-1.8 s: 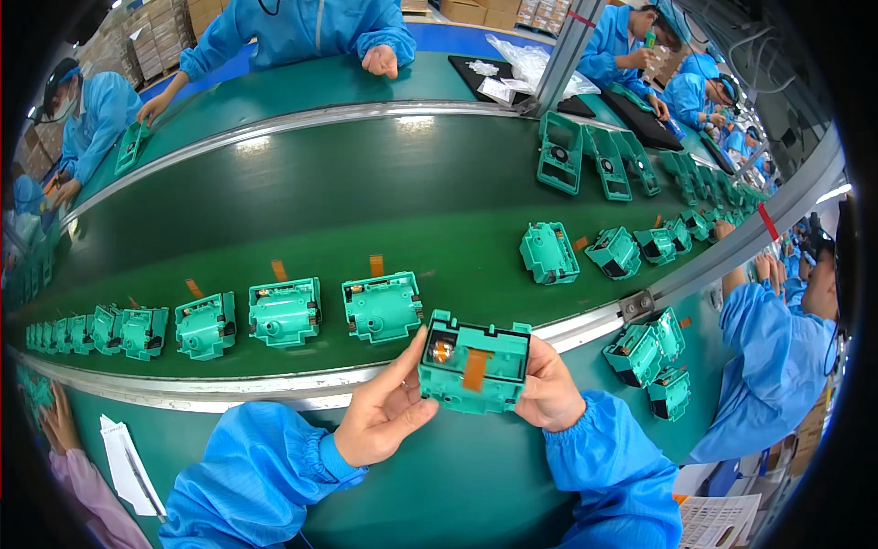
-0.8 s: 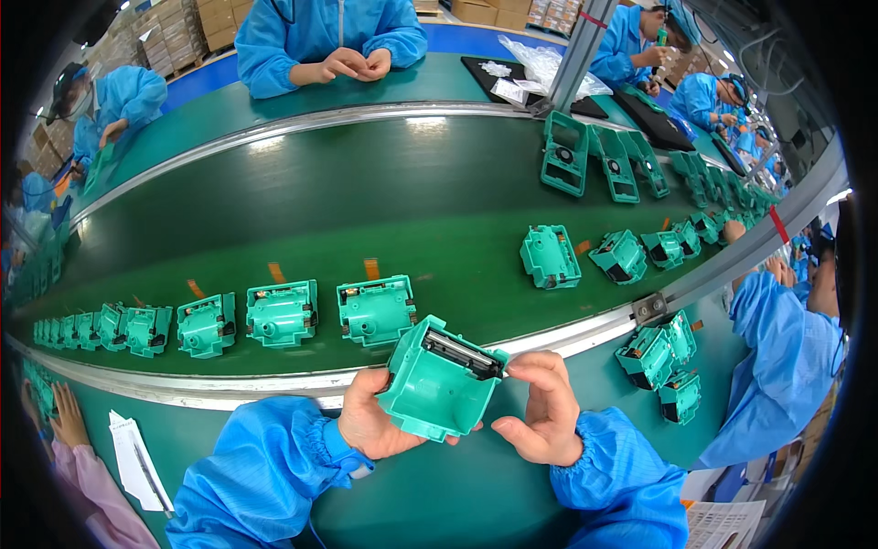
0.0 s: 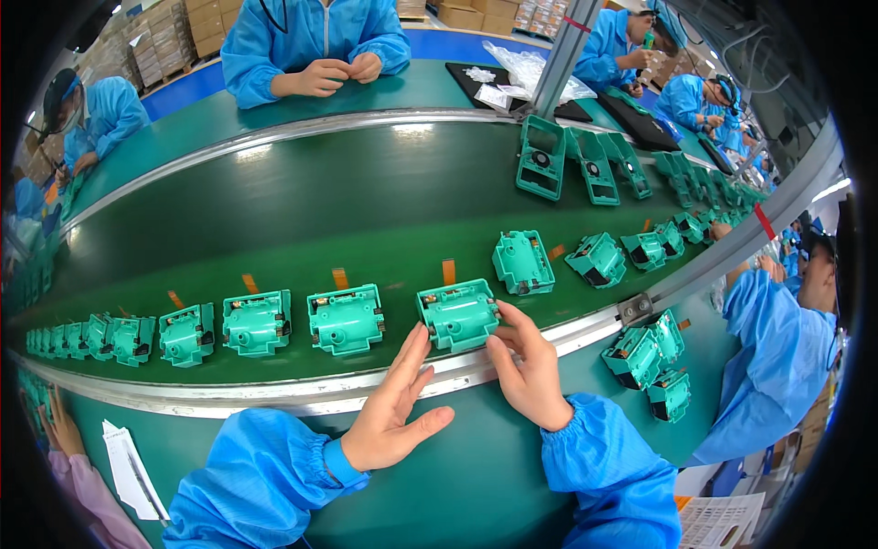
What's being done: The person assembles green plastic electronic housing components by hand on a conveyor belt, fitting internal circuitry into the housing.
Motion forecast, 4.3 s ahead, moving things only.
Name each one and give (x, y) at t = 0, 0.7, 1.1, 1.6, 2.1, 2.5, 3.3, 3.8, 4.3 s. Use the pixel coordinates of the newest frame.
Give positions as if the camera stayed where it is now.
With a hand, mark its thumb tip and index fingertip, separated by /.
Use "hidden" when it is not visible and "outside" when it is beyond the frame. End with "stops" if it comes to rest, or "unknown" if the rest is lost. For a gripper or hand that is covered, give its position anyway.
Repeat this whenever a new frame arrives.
green plastic housing with ribbon cable: (458, 316) (385, 301) stops
green plastic housing with ribbon cable: (523, 262) (527, 264) (499, 285) (430, 359) (449, 355) (459, 360) (479, 363) (470, 364) (427, 382)
left hand: (449, 414)/(419, 330) (451, 412)/(436, 344) (433, 411)/(425, 352) (407, 391)/(391, 324) (423, 398)/(402, 323) (429, 406)/(413, 335) (441, 414)/(441, 355) (441, 415)/(426, 332) (361, 365)/(450, 370)
right hand: (490, 346)/(499, 307) (516, 309)/(532, 284) (506, 330)/(525, 314) (462, 400)/(474, 383) (501, 359)/(476, 329) (508, 362)/(481, 336) (528, 364)/(492, 329) (503, 389)/(503, 338) (496, 405)/(504, 380)

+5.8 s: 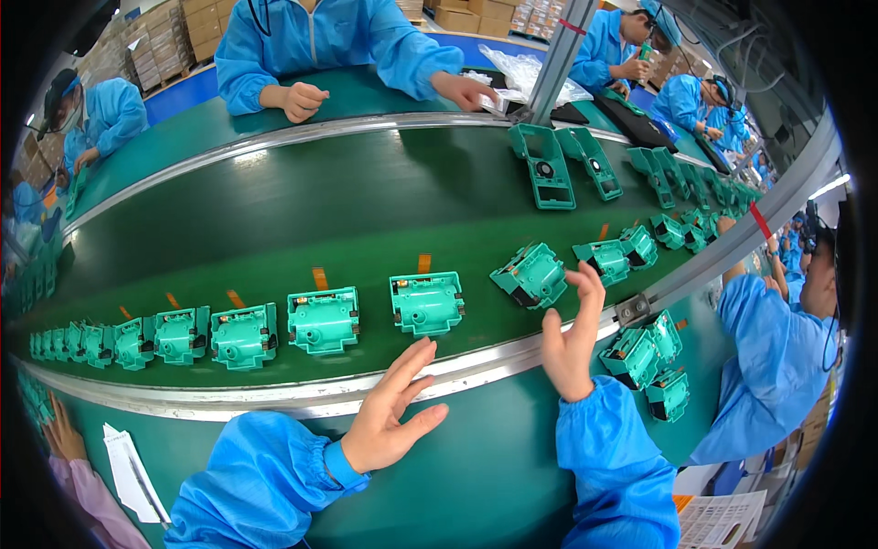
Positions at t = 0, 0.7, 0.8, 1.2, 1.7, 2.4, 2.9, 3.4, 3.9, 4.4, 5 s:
green plastic housing with ribbon cable: (531, 276) (506, 298) (506, 301) (477, 343) (445, 360) (453, 363) (458, 365) (469, 371) (431, 382) (438, 375) (443, 322)
left hand: (442, 414)/(434, 347) (443, 408)/(441, 356) (443, 409)/(441, 356) (437, 405)/(424, 341) (422, 392)/(402, 326) (429, 399)/(409, 326) (430, 404)/(411, 329) (439, 418)/(421, 339) (375, 380)/(441, 365) (424, 415)/(428, 347) (435, 403)/(405, 331)
right hand: (554, 317)/(570, 271) (508, 334)/(539, 257) (503, 338)/(531, 266) (485, 374)/(511, 312) (480, 392)/(493, 316) (497, 367)/(479, 326) (507, 371)/(484, 326) (516, 371)/(491, 345) (467, 426)/(503, 353) (454, 435)/(487, 378) (464, 368)/(491, 307)

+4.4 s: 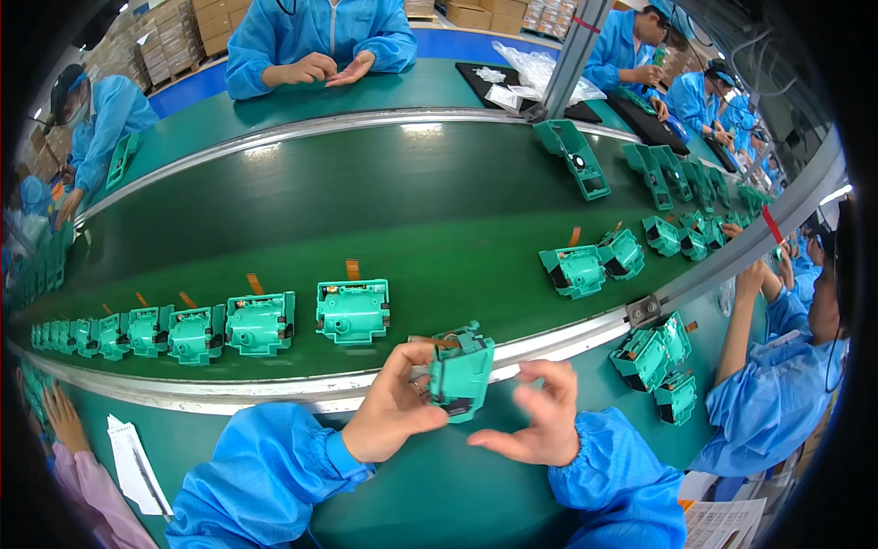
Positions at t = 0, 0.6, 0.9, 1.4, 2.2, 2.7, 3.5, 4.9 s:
green plastic housing with ribbon cable: (460, 372) (466, 323) (455, 328) (276, 350) stops
green plastic housing with ribbon cable: (572, 270) (572, 270) (572, 270) (572, 270) (540, 283) (460, 356) (462, 353) (492, 374)
left hand: (441, 413)/(445, 343) (451, 401)/(422, 326) (442, 400)/(422, 338) (448, 403)/(440, 348) (449, 402)/(445, 353) (436, 399)/(422, 332) (436, 391)/(417, 316) (465, 419)/(448, 333)
right hand: (470, 433)/(507, 375) (479, 365)/(509, 303) (475, 369)/(495, 314) (485, 366)/(485, 323) (535, 316)/(569, 256) (489, 384)/(511, 322) (510, 357)/(482, 335) (497, 412)/(498, 369)

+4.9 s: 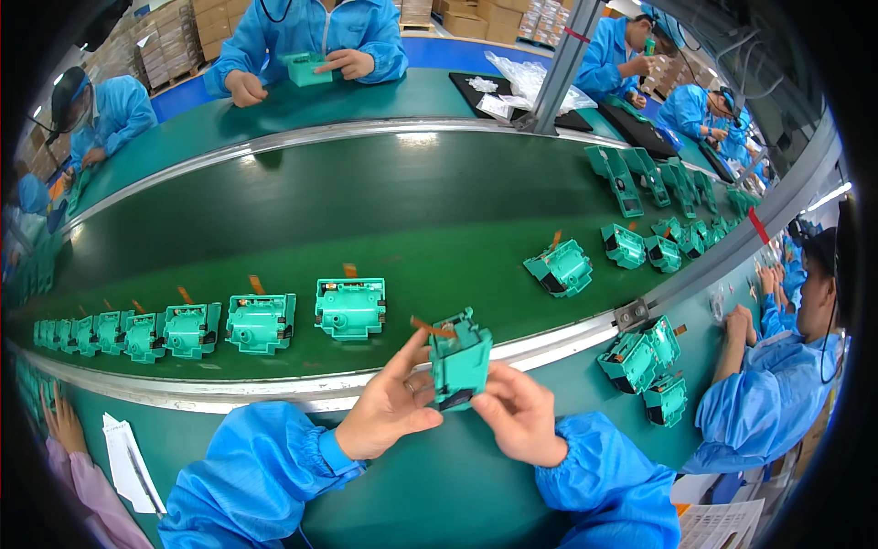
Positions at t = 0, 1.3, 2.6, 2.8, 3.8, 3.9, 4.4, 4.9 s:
green plastic housing with ribbon cable: (460, 361) (425, 348) (390, 299) stops
green plastic housing with ribbon cable: (558, 268) (558, 268) (558, 268) (511, 286) (444, 357) (445, 356) (442, 354) (457, 357)
left hand: (440, 409)/(427, 329) (418, 403)/(396, 338) (430, 406)/(425, 354) (425, 404)/(423, 357) unknown
right hand: (472, 404)/(473, 363) (450, 396)/(470, 338) (508, 321)/(564, 261) (499, 323)/(545, 251) (480, 381)/(492, 315) (491, 365)/(475, 327) (487, 362)/(461, 327) (503, 370)/(474, 326)

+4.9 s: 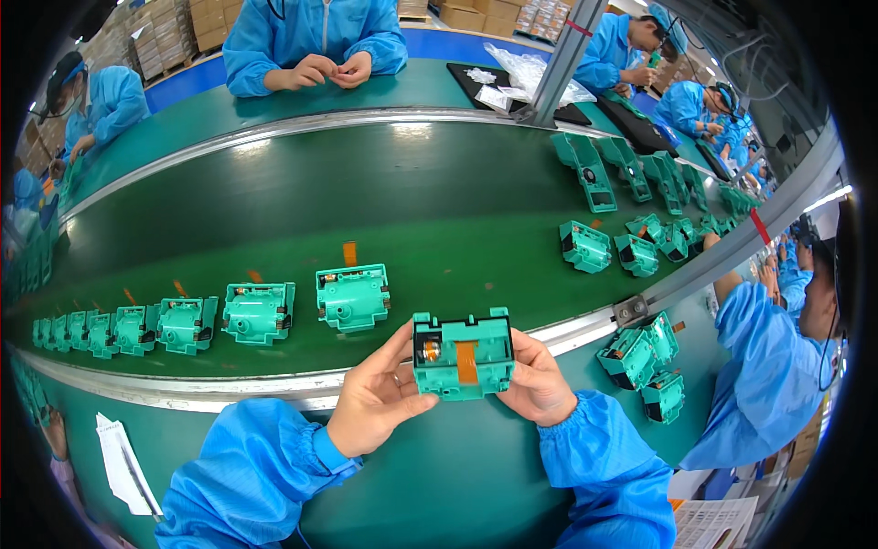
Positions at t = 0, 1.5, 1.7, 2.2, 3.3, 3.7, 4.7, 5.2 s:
green plastic housing with ribbon cable: (462, 357) (482, 419) (590, 358) (619, 305) (380, 321) stops
green plastic housing with ribbon cable: (584, 246) (584, 246) (584, 246) (584, 246) (584, 246) (595, 278) (547, 361) (546, 355)
left hand: (434, 399)/(413, 317) (471, 471)/(404, 390) (543, 420)/(501, 355) (549, 398)/(544, 335) (506, 413)/(505, 360) (499, 418)/(500, 368) (495, 396)/(470, 325) (495, 393)/(465, 317)
right hand: (510, 369)/(478, 323) (471, 479)/(485, 433) (554, 414)/(578, 334) (575, 345)/(594, 292) (583, 299)/(621, 252) (570, 312)/(616, 247) (525, 400)/(564, 327) (564, 357)/(529, 333)

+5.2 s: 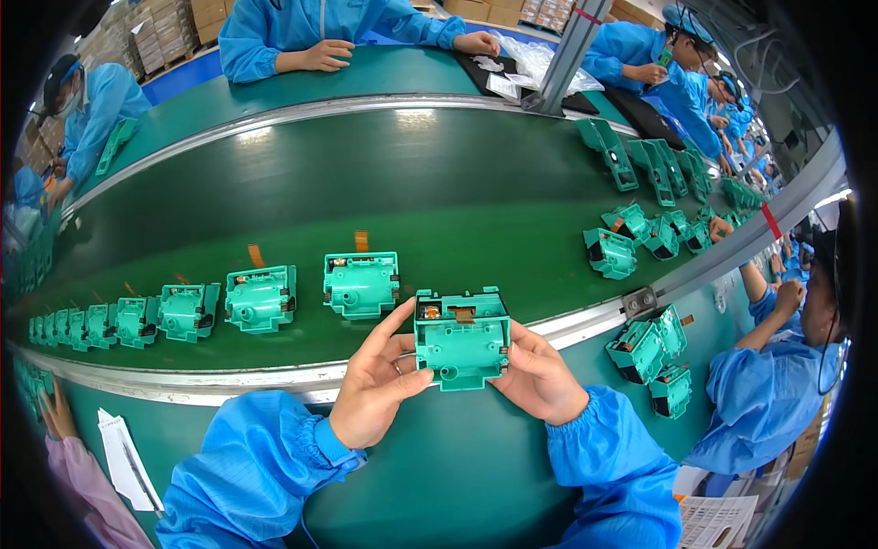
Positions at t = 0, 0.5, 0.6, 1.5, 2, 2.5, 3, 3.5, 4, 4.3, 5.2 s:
green plastic housing with ribbon cable: (462, 338) (485, 350) (486, 348) (442, 365) (438, 356) (446, 302) (405, 286) stops
green plastic housing with ribbon cable: (610, 253) (610, 253) (610, 253) (610, 253) (610, 253) (610, 253) (610, 253) (588, 257) (552, 254) (536, 273) (466, 347)
left hand: (431, 375)/(411, 301) (435, 398)/(430, 332) (435, 397)/(430, 332) (366, 343)/(454, 349) (380, 366)/(440, 334) (434, 384)/(423, 322) (442, 396)/(447, 356) (439, 391)/(425, 321) (443, 390)/(435, 345) (444, 396)/(438, 347) (430, 380)/(412, 311)
right hand: (507, 345)/(476, 319) (525, 351)/(489, 319) (527, 353)/(491, 321) (483, 399)/(514, 332) (470, 411)/(511, 332) (461, 372)/(468, 322) (459, 373)/(458, 323) (580, 278)/(611, 248) (536, 293)/(585, 246) (524, 316)/(559, 262) (511, 358)/(509, 304)

